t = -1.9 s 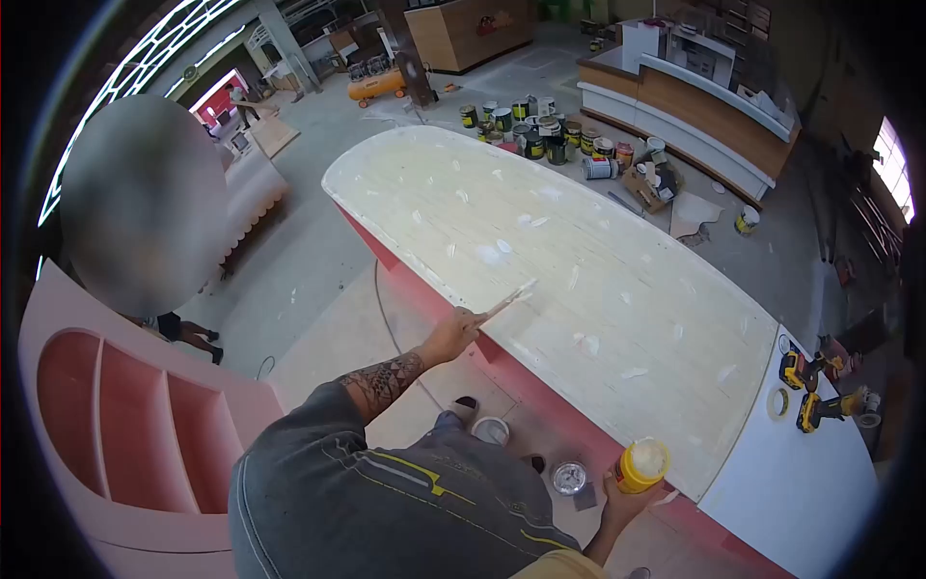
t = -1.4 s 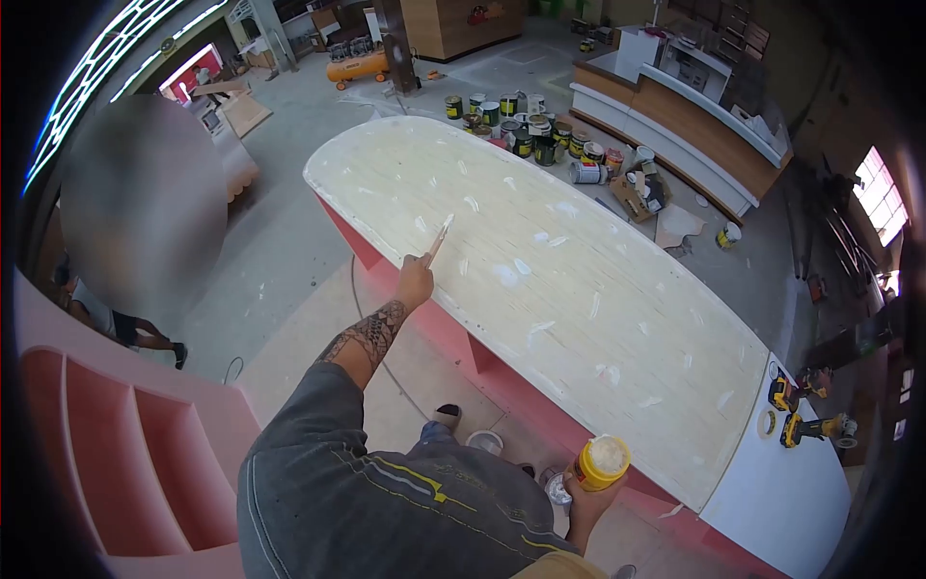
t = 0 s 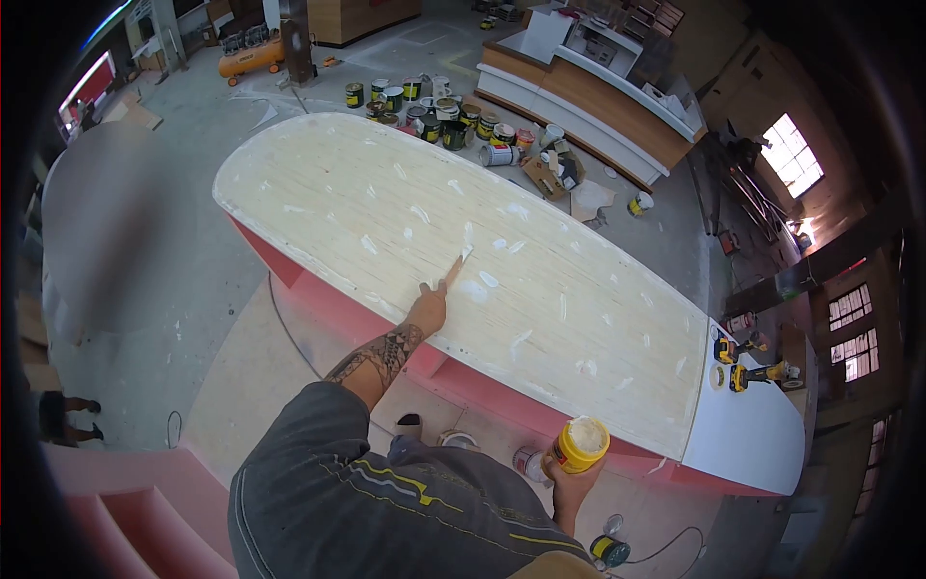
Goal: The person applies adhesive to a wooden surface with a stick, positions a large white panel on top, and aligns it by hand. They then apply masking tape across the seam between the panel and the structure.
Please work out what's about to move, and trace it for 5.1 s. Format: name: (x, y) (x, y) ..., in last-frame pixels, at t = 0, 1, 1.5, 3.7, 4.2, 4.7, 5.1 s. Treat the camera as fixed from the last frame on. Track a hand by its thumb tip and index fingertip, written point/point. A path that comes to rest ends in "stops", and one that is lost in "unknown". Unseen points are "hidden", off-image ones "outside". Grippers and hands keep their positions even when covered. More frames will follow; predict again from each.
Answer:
wooden glue stick: (453, 271) (318, 264) (431, 304) hidden hidden (755, 419) (755, 419)
yellow adhesive jar: (580, 446) (545, 417) (539, 418) hidden hidden (721, 434) (721, 434)
left hand: (436, 303)/(439, 281) (318, 289)/(314, 274) (388, 308)/(405, 294) unknown
right hand: (549, 460)/(592, 442) (514, 434)/(560, 409) (522, 439)/(567, 418) unknown

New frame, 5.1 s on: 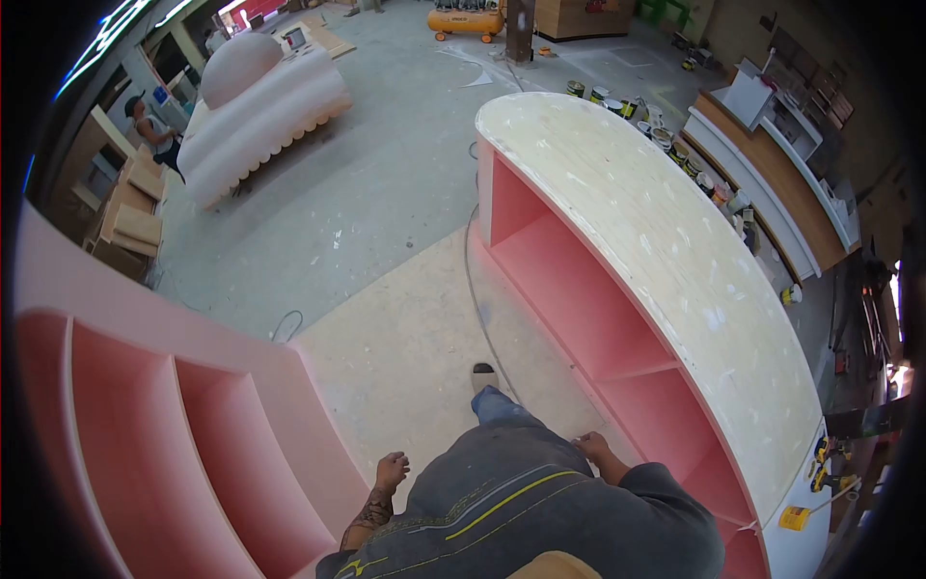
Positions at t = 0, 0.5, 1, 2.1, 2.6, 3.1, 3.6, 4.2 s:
left hand: (407, 457)/(409, 453) (355, 376)/(354, 377) (311, 298)/(314, 302) (368, 134)/(370, 139) (359, 113)/(361, 116) (397, 91)/(395, 93) (428, 84)/(431, 86) (491, 58)/(492, 61)
right hand: (570, 446)/(579, 443) (495, 282)/(505, 280) (480, 277)/(484, 284) (474, 193)/(471, 200) (447, 177)/(448, 184) (479, 158)/(487, 160) (476, 143)/(488, 147) (472, 111)/(487, 120)

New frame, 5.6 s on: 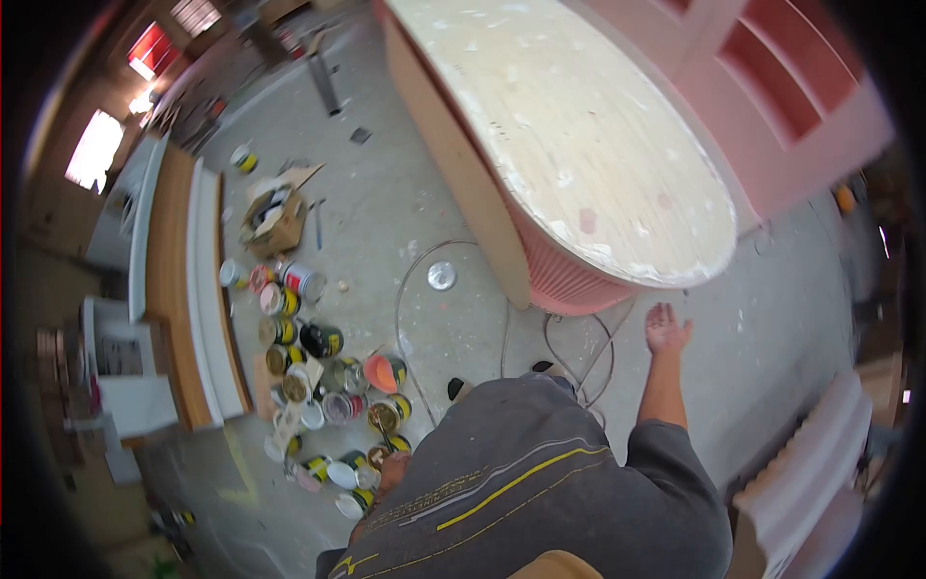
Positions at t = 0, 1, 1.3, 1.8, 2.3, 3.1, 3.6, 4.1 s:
left hand: (410, 459)/(413, 454) (553, 360)/(547, 356) (599, 372)/(591, 369) (662, 350)/(651, 349) (703, 295)/(696, 296) (751, 346)/(739, 348) (713, 435)/(705, 434) (709, 461)/(709, 460)
right hand: (691, 318)/(667, 303) (665, 479)/(653, 480) (720, 442)/(710, 445) (746, 422)/(739, 428) (789, 337)/(783, 343) (791, 269)/(786, 273) (779, 334)/(777, 337) (766, 320)/(766, 322)

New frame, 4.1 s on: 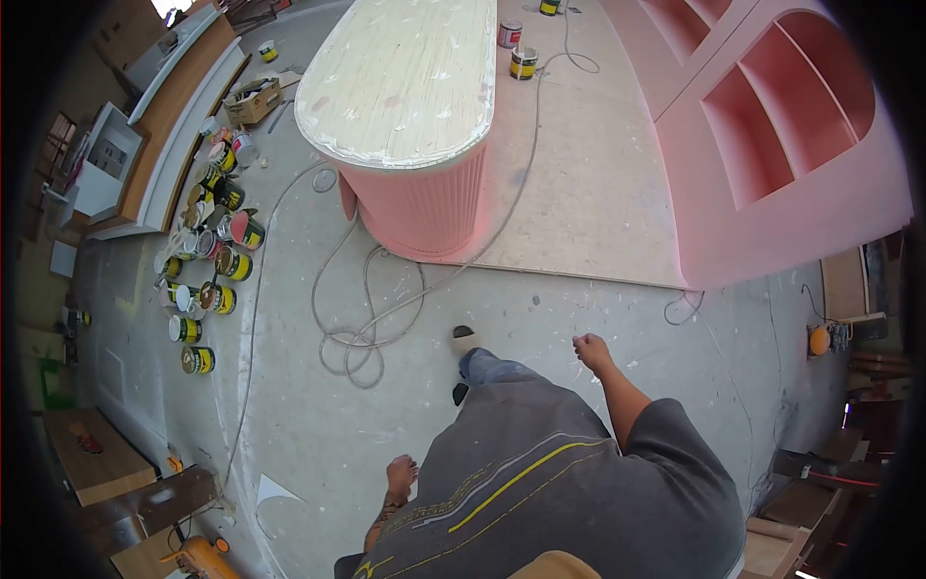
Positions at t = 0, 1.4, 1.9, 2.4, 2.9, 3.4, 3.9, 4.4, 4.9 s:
left hand: (412, 457)/(416, 457) (231, 426)/(231, 427) (213, 338)/(218, 336) (194, 288)/(193, 286) (189, 230)/(193, 226) (192, 194)/(196, 194) (194, 149)/(198, 151) (203, 136)/(204, 136) (220, 86)/(220, 88)
right hand: (572, 339)/(576, 345) (398, 197)/(385, 197) (437, 192)/(427, 178) (459, 202)/(455, 195) (357, 208)/(366, 200) (293, 196)/(288, 201) (309, 138)/(304, 147) (309, 93)/(309, 101) (308, 72)/(309, 80)

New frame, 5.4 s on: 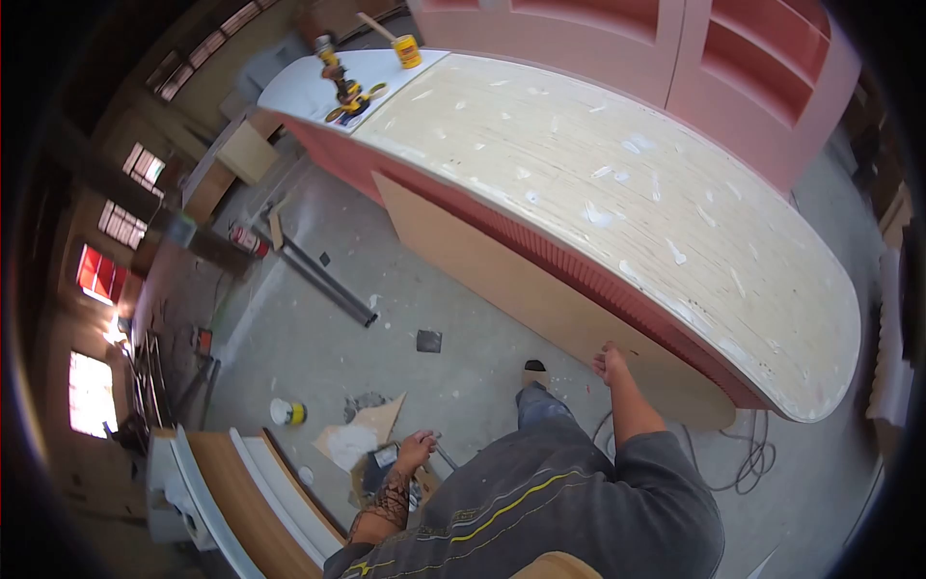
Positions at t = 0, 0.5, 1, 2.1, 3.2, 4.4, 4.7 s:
large white panel with rounded end: (543, 304) (512, 279) (518, 304) (565, 350) (428, 326) (473, 73) (755, 51)
left hand: (432, 439)/(434, 433) (411, 376)/(412, 376) (422, 301)/(424, 307) (504, 326)/(508, 322) (333, 344)/(332, 321) (211, 76)/(224, 58) outside
right hand: (604, 340)/(599, 349) (615, 319)/(605, 322) (603, 345)/(599, 344) (584, 365)/(582, 366) (496, 369)/(500, 359) (762, 256)/(652, 153) (792, 139)/(722, 94)

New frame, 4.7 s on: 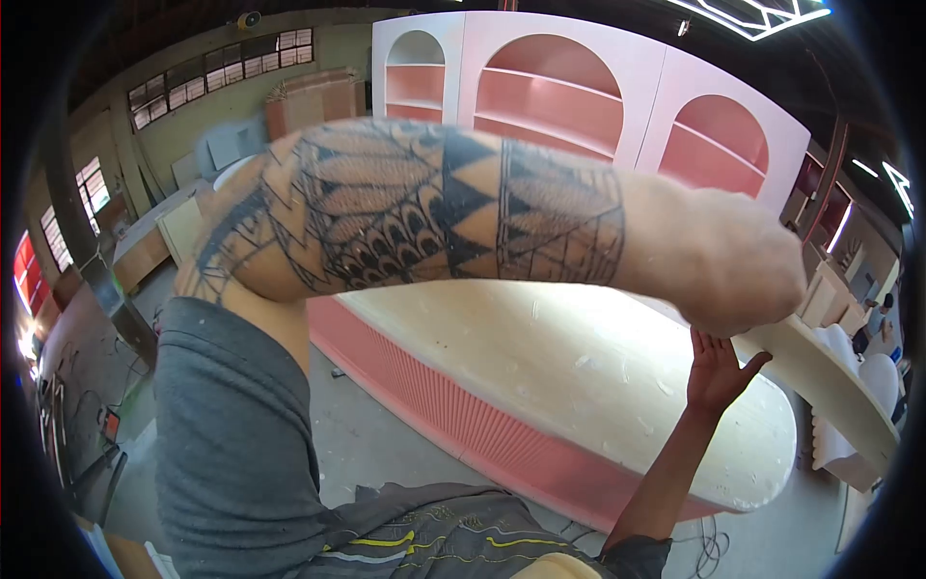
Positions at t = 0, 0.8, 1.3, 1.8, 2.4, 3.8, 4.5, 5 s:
large white panel with rounded end: (789, 352) (603, 262) (588, 259) (586, 258) (575, 284) (522, 294) (486, 294) (475, 294)
left hand: (652, 299)/(658, 293) (675, 318)/(670, 313) (672, 333)/(667, 328) (666, 328)/(660, 324) (650, 358)/(645, 352) (377, 278)/(378, 291) (375, 295)/(373, 308) (375, 305)/(370, 321)
right hand: (768, 354)/(719, 317) (707, 289)/(686, 265) (705, 303)/(686, 278) (705, 300)/(688, 274) (705, 371)/(694, 346) (677, 438)/(669, 437) (651, 458)/(642, 465) (641, 445)/(624, 460)

